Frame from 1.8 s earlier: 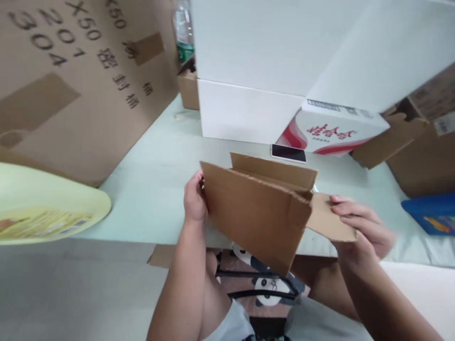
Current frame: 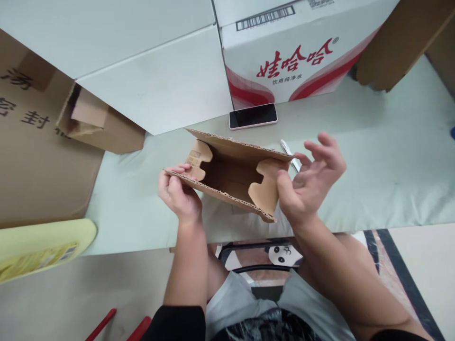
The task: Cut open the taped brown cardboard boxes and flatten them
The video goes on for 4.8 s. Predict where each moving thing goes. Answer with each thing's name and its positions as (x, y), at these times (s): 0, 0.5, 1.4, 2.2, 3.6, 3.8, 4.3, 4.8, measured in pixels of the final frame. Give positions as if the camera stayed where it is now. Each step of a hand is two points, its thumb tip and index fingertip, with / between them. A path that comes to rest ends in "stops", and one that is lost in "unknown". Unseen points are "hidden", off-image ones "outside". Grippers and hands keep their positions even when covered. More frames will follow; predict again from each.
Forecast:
small taped brown cardboard box: (229, 176) (230, 179) (218, 173) (247, 163) (250, 192) (261, 195) (263, 194) (255, 195)
white utility knife: (289, 154) (289, 154) (289, 154) (289, 154) (335, 132) (356, 131) (355, 144) (317, 220)
left hand: (171, 174)/(179, 175) (196, 171)/(198, 162) (162, 162)/(169, 155) (226, 192)/(220, 212) (227, 196)/(235, 176) (236, 203)/(246, 181) (236, 197)/(247, 176) (237, 199)/(247, 177)
right hand: (280, 174)/(298, 150) (273, 174)/(259, 176) (286, 158)/(277, 148) (278, 176)/(262, 179) (312, 144)/(314, 138) (339, 144)/(318, 142) (345, 142)/(337, 150) (268, 196)/(269, 193)

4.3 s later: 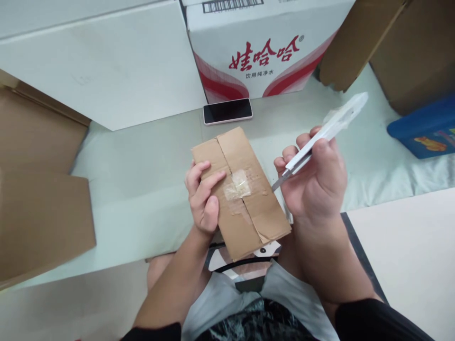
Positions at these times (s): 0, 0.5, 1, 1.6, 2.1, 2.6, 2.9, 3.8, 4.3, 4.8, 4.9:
white utility knife: (322, 138) (287, 217) (316, 223) (294, 228) (297, 235) (314, 246) (318, 247) (316, 244) (315, 242) (310, 235) (309, 234)
right hand: (313, 137)/(307, 144) (243, 195)/(245, 191) (250, 192)/(256, 195) (245, 193)/(246, 190) (250, 192)/(251, 192) (252, 202)/(255, 199) (252, 203)/(255, 199) (249, 204)/(255, 202) (251, 204)/(255, 205) stops

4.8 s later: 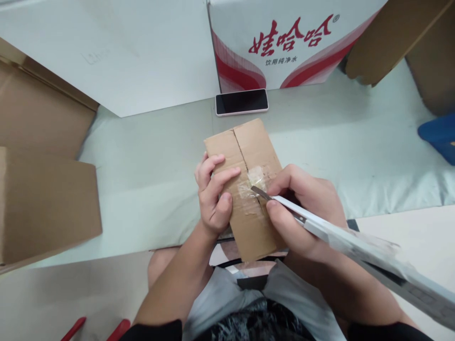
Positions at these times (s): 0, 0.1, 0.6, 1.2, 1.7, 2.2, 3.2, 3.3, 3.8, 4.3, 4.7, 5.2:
white utility knife: (352, 246) (351, 245) (348, 240) (347, 240) (340, 235) (335, 234) (314, 240) stops
right hand: (272, 204)/(277, 205) (272, 205)/(278, 207) (275, 205)/(278, 205) (273, 205)/(278, 205) (274, 206)/(279, 207) (273, 203)/(276, 203) (257, 194)/(256, 193) stops

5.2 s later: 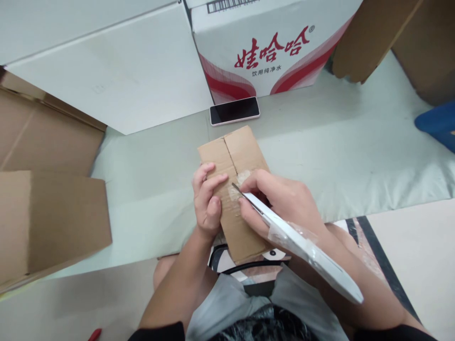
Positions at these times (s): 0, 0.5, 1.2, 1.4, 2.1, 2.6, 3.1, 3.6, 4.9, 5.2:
white utility knife: (300, 242) (301, 244) (304, 244) (305, 245) (317, 249) (323, 252) (322, 252) (323, 249) (327, 247) (327, 247)
right hand: (247, 198)/(246, 200) (247, 199)/(246, 201) (246, 200)/(247, 201) (246, 200)/(247, 201) (247, 203)/(247, 205) (248, 204)/(248, 206) (247, 205)/(248, 207) (249, 206)/(251, 208) stops

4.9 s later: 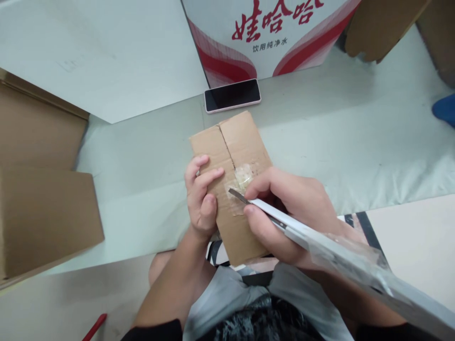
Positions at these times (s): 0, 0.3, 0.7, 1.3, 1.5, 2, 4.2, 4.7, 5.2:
small taped brown cardboard box: (237, 187) (239, 188) (248, 190) (213, 180) (204, 174) (208, 174) (202, 192) (192, 193) (195, 201)
white utility knife: (343, 260) (345, 260) (355, 226) (321, 184) (285, 183) (259, 187) (294, 184) (271, 180) (275, 188)
left hand: (209, 197)/(221, 172) (210, 197)/(221, 173) (211, 198)/(223, 173) (165, 179)/(170, 164) (158, 167)/(170, 163) (172, 173)/(172, 162) unknown
right hand: (247, 208)/(253, 209) (248, 206)/(254, 208) (287, 176)/(299, 181) (283, 141)/(281, 144) (254, 159)/(256, 157) (235, 186)/(255, 169) (250, 177)/(267, 164) (249, 169)/(265, 162) (255, 174)/(265, 173)

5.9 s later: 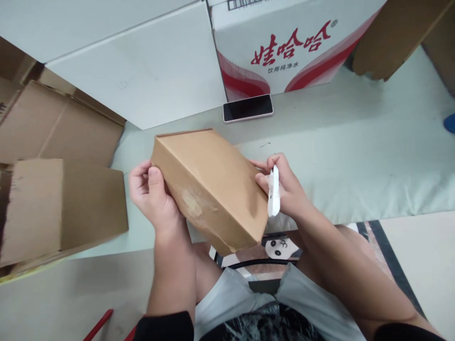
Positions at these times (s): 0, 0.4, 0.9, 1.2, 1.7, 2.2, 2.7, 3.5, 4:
small taped brown cardboard box: (211, 191) (232, 209) (259, 205) (256, 206) stops
white utility knife: (274, 190) (271, 188) (338, 217) (330, 233) (310, 239) (316, 254) (323, 251) (323, 261) (322, 261)
left hand: (155, 165)/(151, 166) (203, 184)/(200, 159) (230, 188)/(224, 161) (229, 191)/(228, 165) (227, 191)/(234, 173) stops
right hand: (254, 177)/(268, 171) (255, 173)/(269, 169) (299, 196)/(290, 204) (265, 205)/(261, 204) (254, 207)/(257, 206) (259, 214)/(259, 215) (267, 210)/(272, 220) (265, 215)/(266, 219) (265, 214)/(269, 220)

